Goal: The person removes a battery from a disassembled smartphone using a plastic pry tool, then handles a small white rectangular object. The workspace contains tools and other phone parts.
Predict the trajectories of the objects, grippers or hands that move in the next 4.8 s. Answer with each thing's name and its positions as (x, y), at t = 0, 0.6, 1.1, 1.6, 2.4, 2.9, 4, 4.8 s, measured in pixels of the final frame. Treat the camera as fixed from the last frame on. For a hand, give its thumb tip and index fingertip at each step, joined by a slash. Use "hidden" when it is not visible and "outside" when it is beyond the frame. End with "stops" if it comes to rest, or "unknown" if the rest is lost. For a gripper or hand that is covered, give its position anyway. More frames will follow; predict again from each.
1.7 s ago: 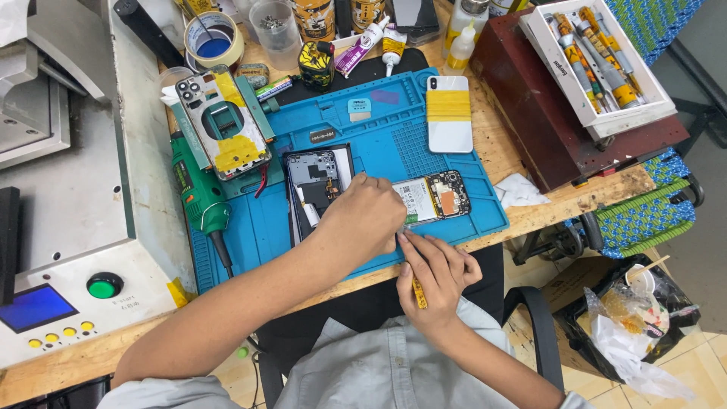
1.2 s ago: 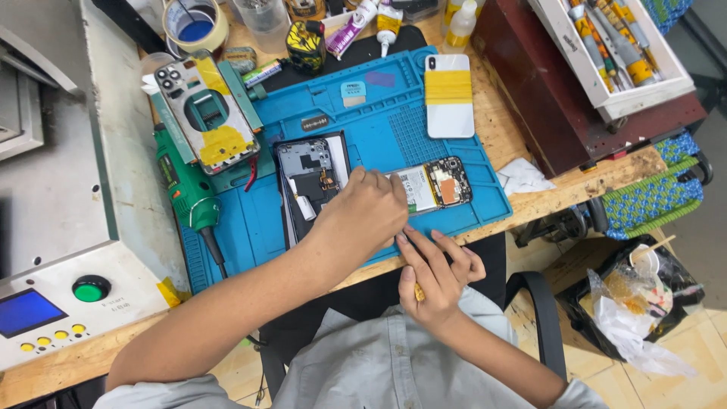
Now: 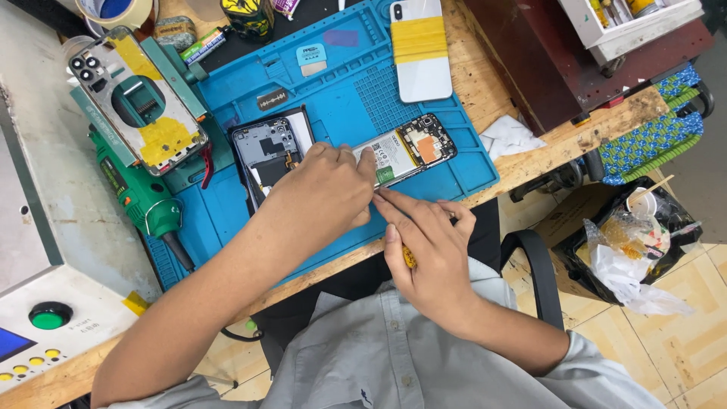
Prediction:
yellow-handled pry tool: (398, 236) (393, 236) (393, 234) (394, 234) (447, 225) (437, 209) (438, 218) (434, 210)
right hand: (389, 225)/(372, 200) (384, 231)/(375, 203) (384, 228)/(373, 200) (385, 227)/(373, 200) (430, 211)/(405, 197) (423, 196)/(399, 189) (420, 206)/(400, 198) (421, 195)/(392, 189)

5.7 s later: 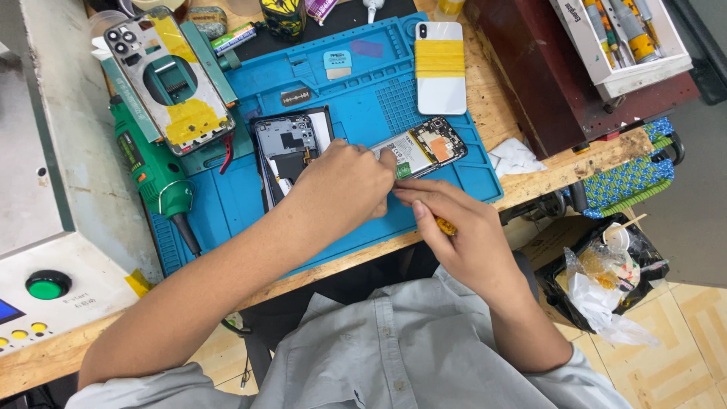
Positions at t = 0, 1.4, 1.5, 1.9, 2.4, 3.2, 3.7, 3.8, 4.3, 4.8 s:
flat white phone battery with yellow edges: (400, 157) (403, 152) (403, 152) (405, 151) (407, 143) (405, 149) (399, 137) (395, 131) (388, 126) (392, 123)
yellow-handled pry tool: (431, 212) (413, 226) (413, 227) (410, 224) (409, 216) (409, 204) (404, 201) (402, 202) (411, 206) (449, 214)
left hand: (373, 189)/(377, 163) (379, 181)/(379, 158) (379, 183)/(381, 155) (380, 187)/(384, 153) (364, 178)/(373, 157) (373, 178)/(375, 161) (371, 161)/(368, 147) (370, 150)/(365, 141) (372, 133)/(368, 131) (378, 130)/(372, 126)
right hand: (415, 203)/(392, 196) (403, 212)/(392, 191) (404, 211)/(393, 190) (403, 212)/(394, 190) (405, 213)/(394, 189) (403, 190)/(391, 178) (399, 195)/(389, 181) (397, 196)/(388, 182) (411, 203)/(397, 192) (459, 215)/(436, 202)

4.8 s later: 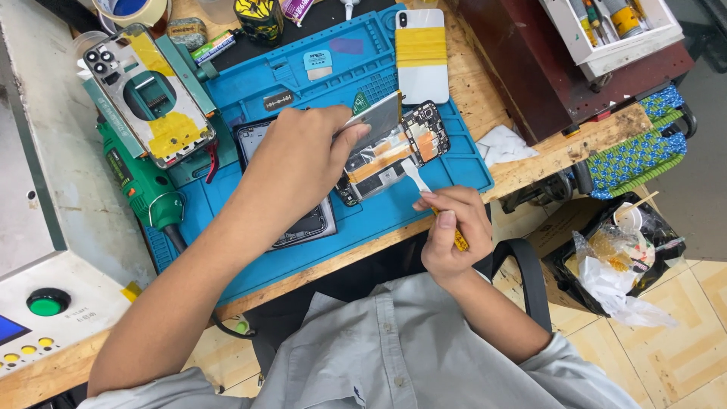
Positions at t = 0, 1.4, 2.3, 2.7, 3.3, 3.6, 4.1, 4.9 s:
flat white phone battery with yellow edges: (373, 122) (327, 78) (303, 65) (315, 61) (369, 112) (452, 253) (351, 329) (354, 276)
opened smartphone chassis with copper strips: (391, 153) (386, 139) (344, 27) (355, 23) (352, 30) (368, 47) (359, 152) (344, 189)
yellow-handled pry tool: (438, 209) outside (595, 6) stops
left hand: (357, 130)/(353, 126) (318, 84)/(241, 146) (305, 52)/(291, 20) (319, 61)/(307, 37) (372, 127)/(386, 114) (453, 268)/(476, 233) (355, 314)/(343, 298) (356, 272)/(349, 251)
right hand: (447, 210)/(424, 199) outside (350, 26)/outside (349, 23)/(348, 4) (352, 45)/(354, 42) (356, 40)/(356, 26) (356, 135)/(385, 107) (360, 279)/(361, 252)

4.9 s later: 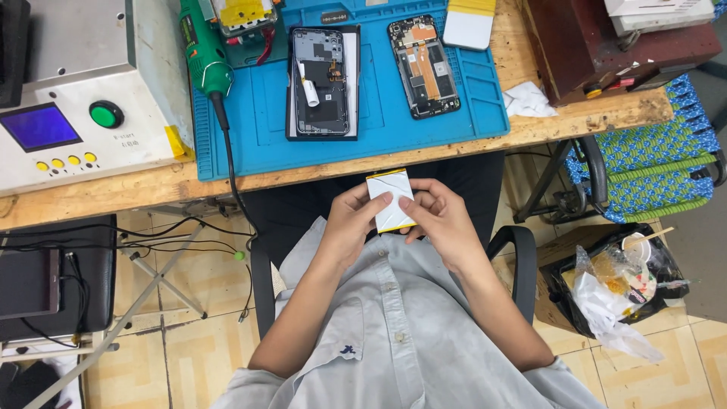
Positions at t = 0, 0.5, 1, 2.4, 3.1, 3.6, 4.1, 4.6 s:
flat white phone battery with yellow edges: (392, 201) (393, 199) (380, 197) stops
left hand: (397, 194)/(392, 180) (397, 189)/(396, 178) (381, 188)/(382, 183) (385, 198)/(390, 189) (378, 185)/(378, 180) (380, 190)/(379, 178) (381, 190)/(375, 171) (389, 198)/(381, 185)
right hand: (400, 201)/(403, 183) (402, 196)/(402, 180) (383, 197)/(387, 182) (386, 198)/(389, 184) (378, 192)/(381, 179) (380, 200)/(380, 185) (383, 192)/(382, 182) (400, 190)/(399, 183)

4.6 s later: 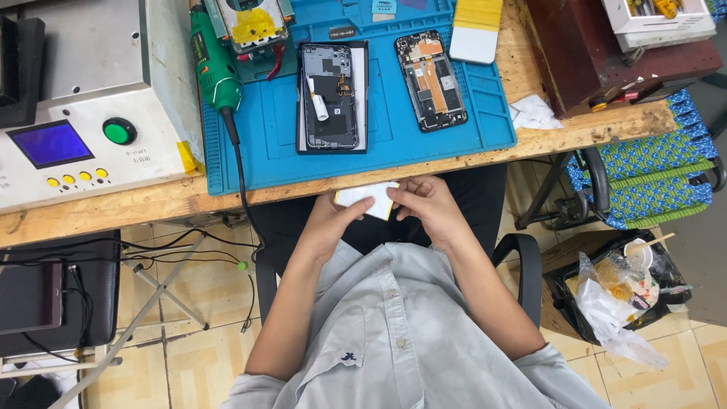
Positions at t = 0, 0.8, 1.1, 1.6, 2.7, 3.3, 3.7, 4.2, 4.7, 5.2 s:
flat white phone battery with yellow edges: (367, 200) (368, 197) (369, 195) (369, 196) (388, 201) (388, 200) (388, 195) (393, 193) (393, 195) (399, 201)
left hand: (377, 201)/(369, 189) (380, 199)/(374, 190) (382, 191)/(376, 187) (381, 191)/(372, 182) (391, 195)/(386, 182) (389, 190)/(388, 180) (386, 180)/(384, 174) (391, 193)/(389, 176) (386, 195)/(382, 170) (398, 214)/(394, 179)
right hand: (388, 194)/(388, 186) (387, 200)/(384, 188) (389, 195)/(386, 187) (388, 199)/(388, 188) (387, 206)/(386, 186) (387, 202)/(385, 183) (385, 190)/(384, 178) (388, 194)/(387, 182) (387, 191)/(387, 182) (396, 213)/(398, 184)

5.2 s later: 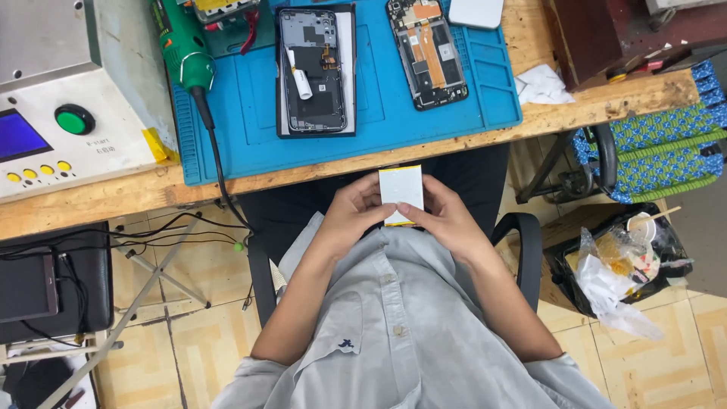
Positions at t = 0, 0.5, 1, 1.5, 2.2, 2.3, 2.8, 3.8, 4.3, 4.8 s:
left hand: (400, 210)/(395, 171) (397, 191)/(395, 169) (396, 188)/(396, 165) (392, 182)/(394, 168) (398, 190)/(396, 166) (401, 203)/(392, 169) (403, 214)/(392, 177) (397, 194)/(390, 168) (407, 195)/(402, 166) (384, 191)/(373, 159)
right hand: (397, 209)/(399, 177) (396, 202)/(391, 182) (397, 199)/(392, 178) (397, 190)/(389, 176) (399, 188)/(395, 175) (400, 195)/(398, 176) (403, 193)/(399, 181) (405, 179)/(398, 171) (406, 177)/(406, 164) (406, 203)/(407, 188)

